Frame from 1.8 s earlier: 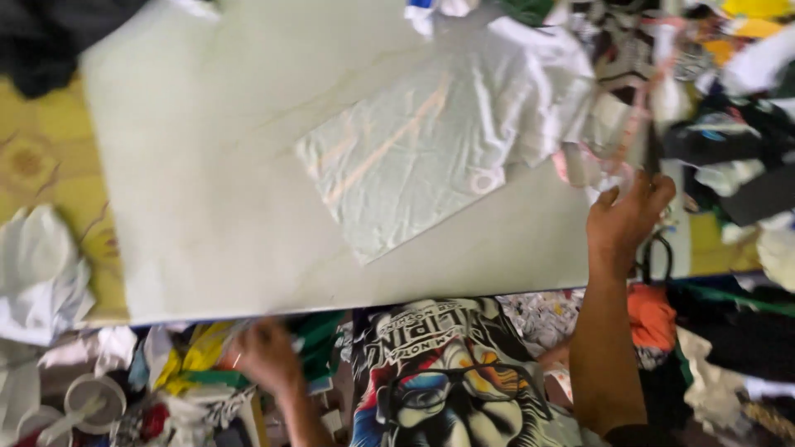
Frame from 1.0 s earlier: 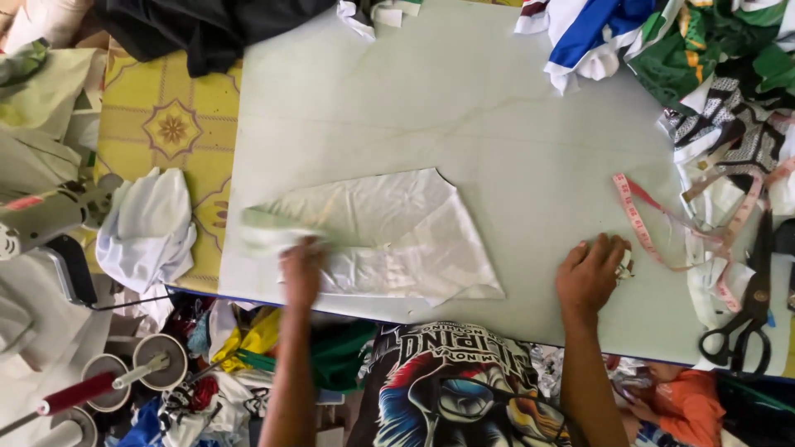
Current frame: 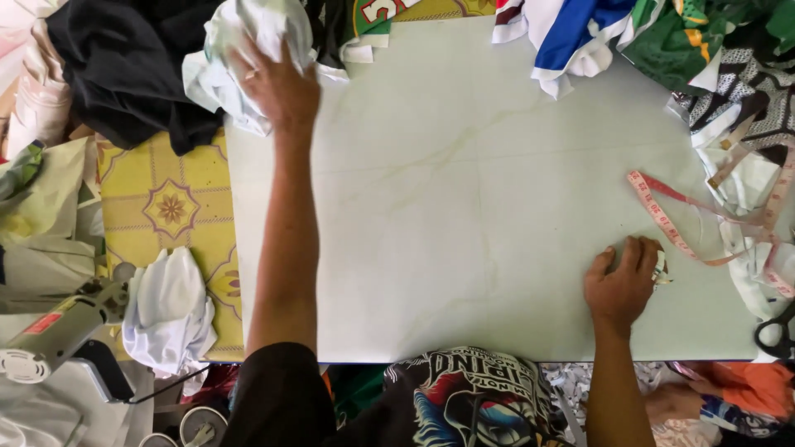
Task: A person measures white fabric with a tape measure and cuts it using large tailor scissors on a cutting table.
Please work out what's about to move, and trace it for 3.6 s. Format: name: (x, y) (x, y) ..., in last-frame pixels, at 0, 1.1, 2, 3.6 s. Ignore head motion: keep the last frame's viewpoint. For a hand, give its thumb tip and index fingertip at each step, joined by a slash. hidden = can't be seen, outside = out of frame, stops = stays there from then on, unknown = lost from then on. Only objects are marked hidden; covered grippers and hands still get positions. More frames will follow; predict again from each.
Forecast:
white cut jersey panel: (246, 62) (263, 117) stops
green and black printed fabric with white reverse: (360, 27) (425, 222) (438, 264) (501, 342)
pink tape measure: (720, 230) (781, 180) hidden outside
black and white patterned fabric scraps: (743, 112) (723, 109) (745, 126) (745, 126)
left hand: (313, 65)/(284, 25) (410, 319)/(402, 313) (443, 339)/(435, 333) (304, 324)/(293, 328)
right hand: (614, 250)/(630, 239) (752, 200)/(779, 190) (538, 284)/(537, 279) (759, 314)/(744, 321)

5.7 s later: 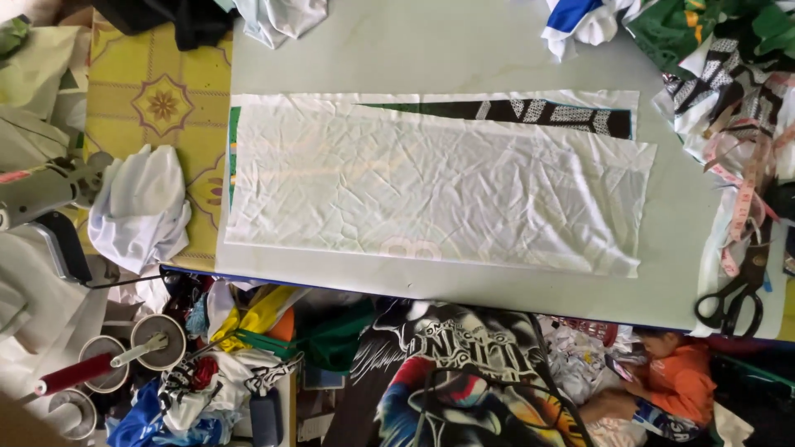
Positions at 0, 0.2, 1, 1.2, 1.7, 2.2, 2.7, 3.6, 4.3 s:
green and black printed fabric with white reverse: (435, 183) (435, 183) (429, 202) (427, 204) (436, 192) (433, 189) (433, 186) (448, 187) (442, 181)

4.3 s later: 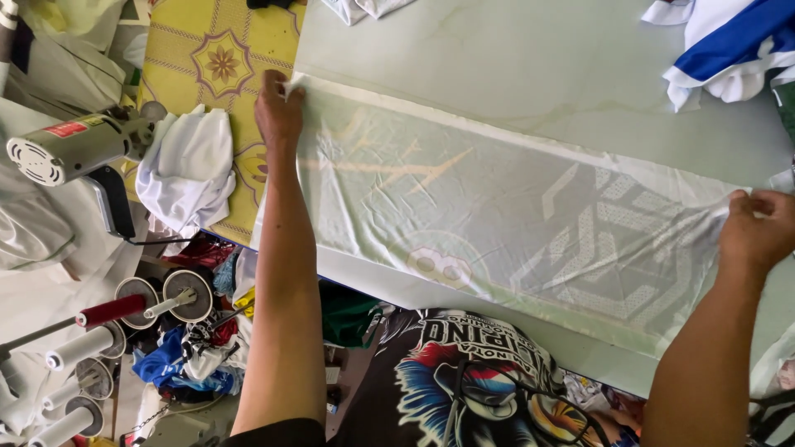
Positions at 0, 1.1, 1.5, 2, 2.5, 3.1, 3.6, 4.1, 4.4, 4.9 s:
white cut jersey panel: (365, 9) (365, 9) (365, 9) (365, 9) (365, 9) (365, 9) (365, 9) outside (477, 138) (527, 222)
green and black printed fabric with white reverse: (497, 209) (473, 204) (462, 194) (475, 205) (477, 206) (488, 213) (481, 232) stops
left hand: (300, 89)/(285, 81) (340, 185)/(312, 157) (345, 179)/(307, 146) (347, 183)/(310, 150) (344, 181)/(311, 148) (337, 183)/(307, 152) (365, 59)/(356, 42) outside outside (449, 137)/(444, 106)
right hand: (741, 191)/(753, 191) (632, 252)/(671, 231) (700, 360)/(709, 353) (634, 349)/(625, 359) (638, 345)/(642, 356) (612, 234)/(646, 209) (616, 232)/(645, 210) (619, 228)/(648, 207) (538, 194)/(574, 160) (694, 208)/(701, 195)

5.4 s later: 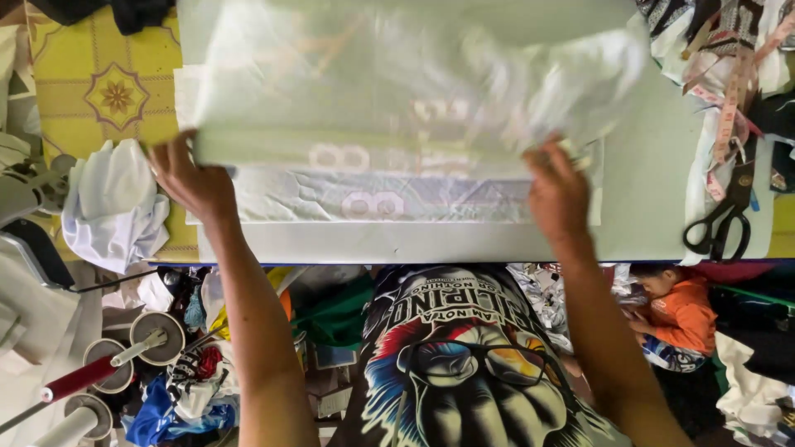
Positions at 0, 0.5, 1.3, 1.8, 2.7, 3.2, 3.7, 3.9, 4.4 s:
white cut jersey panel: (404, 93) (382, 148) (385, 152) (392, 156) (395, 160) (398, 162) (397, 163) (400, 161) (410, 148)
left hand: (194, 147)/(196, 132) (207, 202)/(199, 185) (229, 209)/(220, 189) (226, 203)/(222, 197) (204, 210)/(199, 210) (214, 222)/(204, 216) (203, 229)/(195, 220) (211, 215)/(203, 209) (216, 119)/(202, 110)
right hand: (539, 173)/(527, 159) (504, 207)/(493, 194) (562, 168)/(572, 172) (597, 164)/(606, 160) (528, 218)/(537, 223) (527, 221)/(538, 224) (528, 221)/(540, 224) (531, 218)/(538, 227) (531, 205)/(539, 224)

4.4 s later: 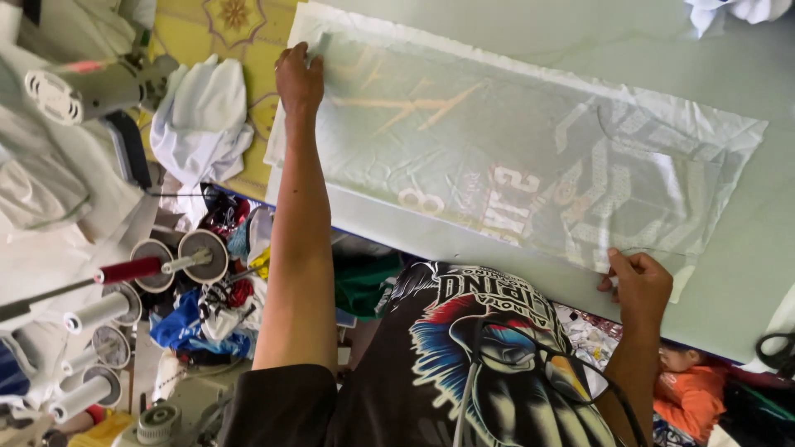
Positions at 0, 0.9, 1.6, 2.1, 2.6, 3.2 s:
white cut jersey panel: (503, 151) (491, 152) (482, 142) (509, 147) (517, 151) (499, 150)
left hand: (315, 57)/(304, 44) (309, 52)/(300, 42) (562, 154)/(564, 145) (665, 157)/(669, 153) (684, 177)/(697, 159) (582, 257)/(583, 257)
right hand: (611, 252)/(614, 274) (616, 248)/(614, 266) (680, 260)/(704, 249) (674, 262)/(697, 249) (677, 262)/(703, 242) (691, 253)/(698, 250)

